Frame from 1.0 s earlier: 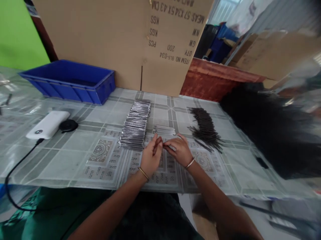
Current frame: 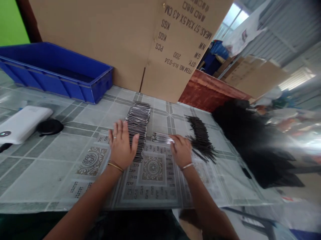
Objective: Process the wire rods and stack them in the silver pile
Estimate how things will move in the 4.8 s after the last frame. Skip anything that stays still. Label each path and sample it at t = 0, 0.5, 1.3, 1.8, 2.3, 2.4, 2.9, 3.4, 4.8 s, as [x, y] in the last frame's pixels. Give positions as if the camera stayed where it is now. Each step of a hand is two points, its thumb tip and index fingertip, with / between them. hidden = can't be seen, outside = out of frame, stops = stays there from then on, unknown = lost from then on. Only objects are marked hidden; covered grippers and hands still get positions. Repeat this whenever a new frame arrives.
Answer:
thin silver wire rod: hidden hidden [171, 154] [168, 156] [169, 157] [169, 158] [163, 156] hidden hidden
thin black sleeve tube: hidden hidden [207, 137] [185, 160] [185, 161] [184, 162] [167, 157] hidden hidden
left hand: [138, 136]/[129, 123] [161, 148]/[163, 144] [162, 157]/[165, 154] [160, 159]/[162, 156] [160, 160]/[163, 157] [160, 160]/[164, 158] [162, 155]/[157, 143] [120, 127]/[115, 119] [151, 148]/[157, 139]
right hand: [171, 144]/[168, 137] [196, 157]/[192, 155] [202, 138]/[201, 135] [181, 159]/[178, 157] [180, 160]/[178, 158] [179, 161]/[177, 159] [163, 157]/[162, 157] [125, 133]/[124, 131] [183, 151]/[186, 141]

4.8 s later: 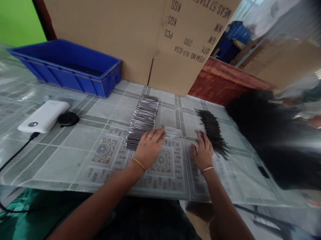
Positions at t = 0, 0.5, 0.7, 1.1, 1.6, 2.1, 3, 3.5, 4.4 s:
thin silver wire rod: hidden hidden hidden [176, 136] [173, 151] [174, 153] [175, 154] [164, 147] hidden
thin black sleeve tube: hidden hidden hidden hidden [195, 155] [193, 157] [193, 160] [168, 147] hidden
left hand: [159, 141]/[165, 132] [166, 140]/[168, 136] [168, 137]/[167, 138] [170, 137]/[169, 137] [165, 155]/[164, 153] [164, 155]/[165, 152] [163, 157]/[167, 153] [165, 153]/[162, 140] [148, 143]/[143, 128]
right hand: [192, 144]/[196, 134] [204, 147]/[203, 141] [209, 142]/[204, 139] [218, 136]/[214, 135] [192, 155]/[190, 152] [189, 156]/[187, 154] [188, 158]/[185, 156] [161, 146]/[160, 146] [198, 142]/[195, 138]

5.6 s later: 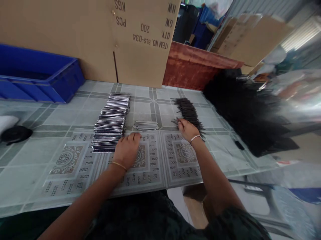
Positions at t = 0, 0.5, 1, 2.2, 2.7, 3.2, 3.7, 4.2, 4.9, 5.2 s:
thin silver wire rod: [145, 136] [145, 146] [147, 148] hidden [149, 146] [146, 147] [149, 147] [142, 146] hidden hidden
thin black sleeve tube: hidden hidden [176, 129] [176, 133] [168, 149] [168, 146] [168, 146] [146, 147] hidden hidden
left hand: [137, 141]/[139, 139] [136, 152]/[137, 149] [136, 153]/[139, 149] [170, 131]/[168, 132] [140, 155]/[142, 148] [137, 152]/[137, 150] [138, 152]/[138, 150] [137, 148]/[139, 148] [104, 144]/[100, 137] [126, 146]/[129, 137]
right hand: [179, 124]/[177, 120] [175, 128]/[174, 124] [175, 135]/[174, 130] [181, 134]/[179, 134] [165, 149]/[161, 149] [164, 145]/[163, 145] [163, 146]/[161, 145] [143, 148]/[144, 147] [116, 137]/[113, 133] [173, 133]/[169, 131]

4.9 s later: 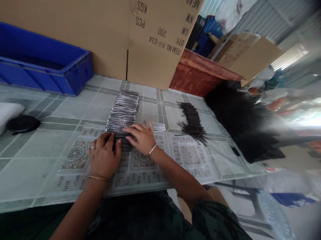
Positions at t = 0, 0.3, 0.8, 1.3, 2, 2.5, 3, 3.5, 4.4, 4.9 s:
thin silver wire rod: hidden hidden [159, 134] [159, 141] [160, 141] [162, 142] [131, 136] [124, 143] [110, 156] [106, 156]
thin black sleeve tube: hidden hidden [176, 142] [176, 142] [177, 142] [175, 145] [135, 137] [127, 144] [111, 157] [107, 156]
left hand: [120, 141]/[114, 134] [139, 144]/[142, 136] [153, 137]/[152, 137] [152, 145]/[154, 143] [152, 145]/[155, 142] [154, 145]/[157, 143] [131, 139]/[128, 129] [106, 136]/[102, 126] [145, 143]/[150, 134] [97, 161]/[99, 145]
right hand: [130, 135]/[127, 131] [180, 136]/[176, 134] [175, 141]/[171, 139] [172, 142]/[170, 140] [173, 142]/[171, 141] [171, 143]/[168, 142] [132, 137]/[128, 138] [128, 140]/[141, 126] [182, 138]/[180, 131] [133, 166]/[130, 156]

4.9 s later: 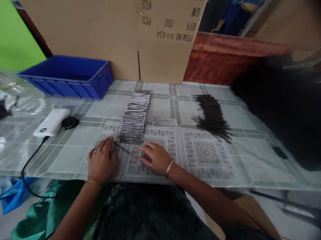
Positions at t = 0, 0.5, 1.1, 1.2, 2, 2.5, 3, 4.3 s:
thin silver wire rod: [121, 147] [130, 144] hidden hidden hidden hidden hidden hidden
thin black sleeve tube: [122, 147] [131, 144] hidden hidden hidden hidden hidden hidden
thin silver wire rod: hidden hidden hidden hidden [171, 128] [169, 139] stops
thin black sleeve tube: hidden hidden hidden hidden hidden [206, 128] [187, 141] [182, 142]
left hand: [113, 150]/[115, 137] [123, 151]/[123, 141] [125, 144]/[122, 132] [136, 144]/[138, 132] [165, 131]/[166, 130] [162, 142]/[165, 139] [163, 142]/[165, 140] [164, 143]/[167, 141]
right hand: [142, 157]/[140, 148] [140, 144]/[140, 143] [178, 130]/[175, 127] [194, 128]/[193, 122] [206, 132]/[204, 128] [206, 130]/[202, 127] [184, 139]/[180, 137] [177, 142]/[174, 139]

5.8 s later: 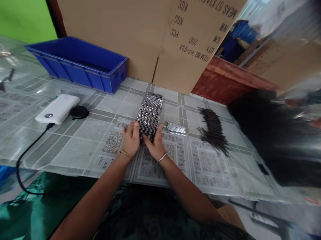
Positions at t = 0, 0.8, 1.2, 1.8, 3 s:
left hand: [137, 124]/[137, 120] [138, 125]/[139, 123] [136, 125]/[137, 122] [138, 126]/[139, 123] [163, 139]/[166, 131]
right hand: [145, 136]/[162, 124] [143, 141]/[150, 127] [144, 137]/[147, 126] [144, 137]/[145, 126] [193, 136]/[194, 127]

